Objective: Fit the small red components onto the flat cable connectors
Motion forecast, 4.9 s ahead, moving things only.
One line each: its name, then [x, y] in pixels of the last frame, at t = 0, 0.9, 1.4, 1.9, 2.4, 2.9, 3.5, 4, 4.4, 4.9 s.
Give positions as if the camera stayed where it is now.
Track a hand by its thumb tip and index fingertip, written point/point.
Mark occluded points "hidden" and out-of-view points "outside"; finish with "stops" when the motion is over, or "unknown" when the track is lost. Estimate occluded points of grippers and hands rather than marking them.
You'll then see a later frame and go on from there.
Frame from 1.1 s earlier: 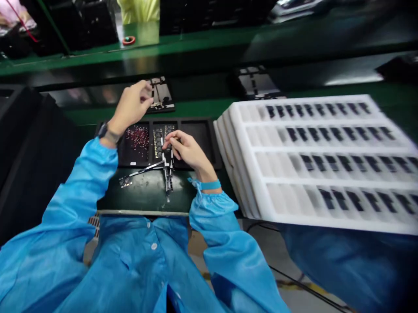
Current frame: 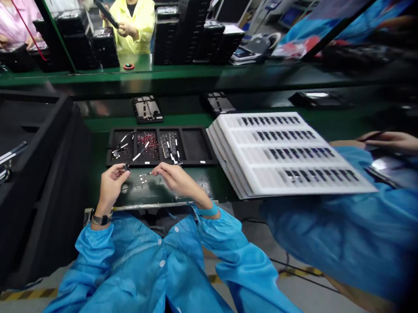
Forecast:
black flat cable with white labels and connector: [136, 157] [158, 164] [160, 165] [155, 169] [153, 170] [153, 169] [143, 155] [128, 138] [128, 134] [125, 136]
left hand: [130, 172]/[126, 167] [149, 155]/[151, 151] [156, 154]/[158, 153] [156, 155]/[157, 156] [152, 157]/[156, 157] [154, 157]/[156, 158] [135, 144]/[135, 143] [117, 139]/[114, 134] [120, 139]/[117, 133] [123, 140]/[119, 136]
right hand: [157, 170]/[154, 175] [162, 150]/[159, 155] [158, 156]/[159, 161] [157, 158]/[159, 163] [156, 159]/[157, 164] [155, 157]/[156, 164] [158, 148]/[157, 148] [154, 156]/[152, 156] [150, 147]/[151, 148] [146, 147]/[147, 149]

